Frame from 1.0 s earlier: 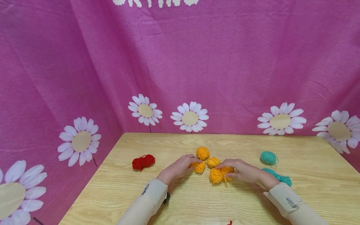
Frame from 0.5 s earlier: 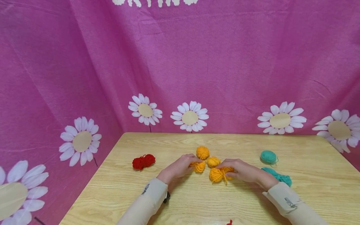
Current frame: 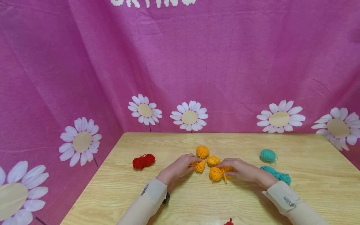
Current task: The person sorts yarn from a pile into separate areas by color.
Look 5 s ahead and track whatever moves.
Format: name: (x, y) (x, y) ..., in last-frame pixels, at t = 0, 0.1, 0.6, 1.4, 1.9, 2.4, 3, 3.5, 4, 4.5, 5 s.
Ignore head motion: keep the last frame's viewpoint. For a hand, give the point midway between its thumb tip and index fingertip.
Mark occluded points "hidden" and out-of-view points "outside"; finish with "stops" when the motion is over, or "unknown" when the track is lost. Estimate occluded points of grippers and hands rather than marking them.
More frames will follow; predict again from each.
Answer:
left hand: (201, 162) (201, 161) (205, 166) (215, 183) (224, 200) (232, 220) outside (31, 165) (32, 166) unknown

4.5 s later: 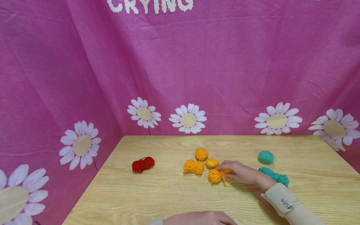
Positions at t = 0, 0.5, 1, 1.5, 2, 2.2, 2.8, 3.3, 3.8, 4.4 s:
red yarn ball: hidden hidden (217, 222) (212, 220) (205, 213) (202, 209) (192, 200) (185, 193) (176, 187) (164, 178)

